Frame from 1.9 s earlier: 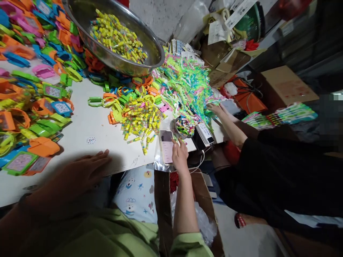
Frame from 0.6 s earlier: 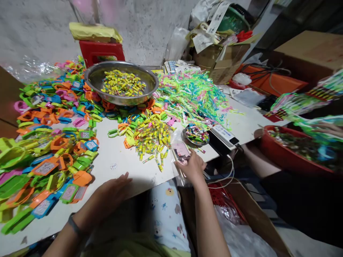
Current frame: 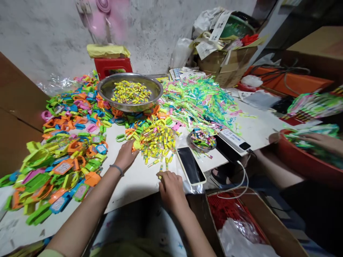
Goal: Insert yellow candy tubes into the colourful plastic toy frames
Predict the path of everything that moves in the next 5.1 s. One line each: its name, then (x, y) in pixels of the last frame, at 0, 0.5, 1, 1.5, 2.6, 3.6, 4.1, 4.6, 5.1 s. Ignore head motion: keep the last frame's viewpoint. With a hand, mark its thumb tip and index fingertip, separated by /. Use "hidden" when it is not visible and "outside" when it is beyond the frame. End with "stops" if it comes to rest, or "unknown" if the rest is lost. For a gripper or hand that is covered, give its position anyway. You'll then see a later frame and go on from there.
yellow toy frame: (136, 146) (138, 168) (124, 194) (118, 193) (46, 166) hidden hidden hidden hidden
yellow candy tube: (160, 176) (153, 173) (136, 196) (135, 193) (68, 159) hidden hidden hidden hidden
orange toy frame: (134, 150) (134, 150) (134, 150) (134, 150) (134, 150) (131, 179) (123, 188) (121, 191) (115, 203)
yellow candy tube: hidden hidden hidden hidden (151, 166) (141, 181) (134, 188) (129, 193) (129, 205)
left hand: (139, 149)/(137, 139) (139, 173)/(138, 161) (119, 193)/(127, 186) (121, 201)/(120, 183) (61, 166)/(53, 154) (133, 184)/(135, 176) (122, 198)/(125, 180) (121, 202)/(122, 182) (119, 209)/(123, 204)
right hand: (163, 181)/(158, 175) (152, 175)/(148, 170) (128, 198)/(130, 199) (133, 197)/(133, 189) (148, 170)/(149, 166) (134, 183)/(135, 183) (133, 190)/(132, 187) (133, 193)/(128, 192) (127, 208)/(127, 208)

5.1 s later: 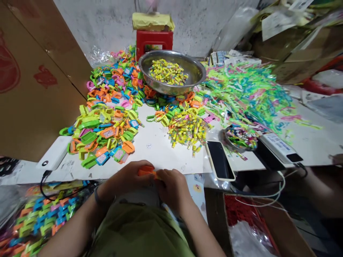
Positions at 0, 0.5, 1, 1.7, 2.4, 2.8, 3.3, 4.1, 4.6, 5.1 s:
orange toy frame: (147, 171) (105, 98) hidden hidden hidden hidden hidden hidden hidden hidden
green toy frame: (151, 119) (151, 119) (157, 118) (155, 161) (150, 172) (128, 150) (82, 105) hidden hidden hidden
yellow candy tube: hidden hidden (186, 158) (173, 173) (163, 174) (145, 154) (98, 109) hidden hidden hidden
yellow toy frame: hidden hidden hidden (157, 121) (157, 121) (157, 121) (157, 121) (166, 123) (161, 159) (156, 165)
yellow candy tube: hidden hidden hidden hidden hidden hidden (176, 145) (183, 154) (176, 163) (167, 173)
left hand: (155, 176)/(155, 174) (123, 109)/(116, 97) (159, 123)/(158, 116) (158, 166)/(157, 155) (159, 176)/(159, 166) (136, 152)/(133, 146) (89, 107)/(89, 110) (168, 130)/(164, 128) (164, 167)/(165, 153) (162, 170)/(162, 163)
right hand: (158, 178)/(157, 179) (170, 151)/(172, 151) (182, 157)/(179, 156) (169, 174)/(164, 162) (162, 177)/(162, 179) (167, 158)/(169, 148) (174, 147)/(175, 149) (181, 155)/(176, 147) (176, 164)/(172, 161) (164, 173)/(165, 174)

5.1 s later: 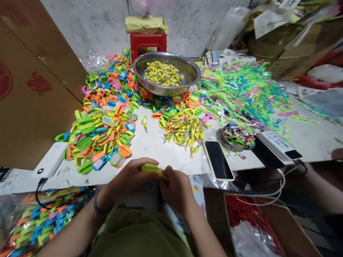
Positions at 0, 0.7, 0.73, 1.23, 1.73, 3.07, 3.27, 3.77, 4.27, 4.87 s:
orange toy frame: (156, 116) (156, 116) (156, 116) (157, 115) (158, 146) (131, 175) (118, 172) hidden hidden hidden
yellow candy tube: hidden hidden hidden (181, 153) (166, 157) (149, 177) (140, 173) (70, 116) hidden hidden
left hand: (158, 174)/(159, 166) (141, 120)/(142, 114) (145, 122)/(145, 116) (158, 116)/(156, 113) (158, 152)/(155, 141) (142, 178)/(141, 165) (127, 171)/(130, 161) (86, 123)/(76, 112) (93, 110)/(81, 101) (160, 115)/(157, 113)
right hand: (161, 176)/(162, 177) (184, 156)/(187, 155) (185, 156)/(187, 156) (183, 155)/(180, 152) (166, 160)/(160, 152) (147, 179)/(152, 181) (138, 177)/(139, 170) (183, 160)/(188, 152) (190, 157)/(191, 150) (192, 154)/(191, 149)

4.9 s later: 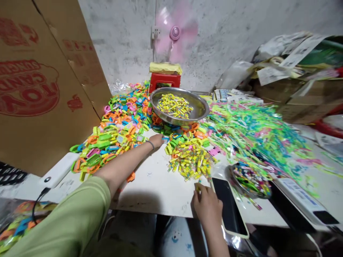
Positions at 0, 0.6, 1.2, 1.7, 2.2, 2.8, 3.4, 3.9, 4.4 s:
blue toy frame: (165, 139) (156, 178) (145, 195) (137, 203) (121, 190) (96, 138) hidden hidden hidden
yellow candy tube: (198, 190) (170, 196) (157, 200) (141, 198) (128, 196) hidden hidden hidden hidden
pile of assembled colourful toys: (107, 148) (107, 148) (107, 148) (107, 148) (107, 148) (107, 148) (107, 148) (107, 148) (113, 155)
left hand: (167, 141)/(165, 139) (159, 184)/(154, 170) (151, 206)/(153, 190) (141, 218)/(143, 204) (123, 198)/(126, 196) (99, 138)/(98, 132) (64, 155)/(53, 145) (151, 211)/(154, 183) (102, 179)/(80, 156)
right hand: (197, 190)/(196, 184) (169, 196)/(164, 192) (160, 200)/(158, 200) unknown

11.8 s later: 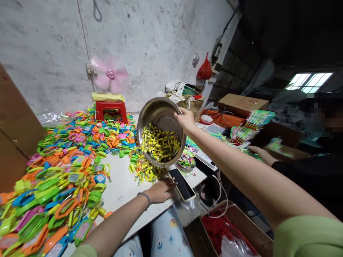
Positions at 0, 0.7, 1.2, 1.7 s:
steel bowl: (161, 132) (162, 129) (161, 124) (164, 128)
batch of yellow candy tubes: (160, 144) (155, 150) (151, 153) (150, 158)
right hand: (175, 113)/(173, 110) (176, 120)/(169, 108) (178, 121)/(171, 107) (180, 128)/(173, 113)

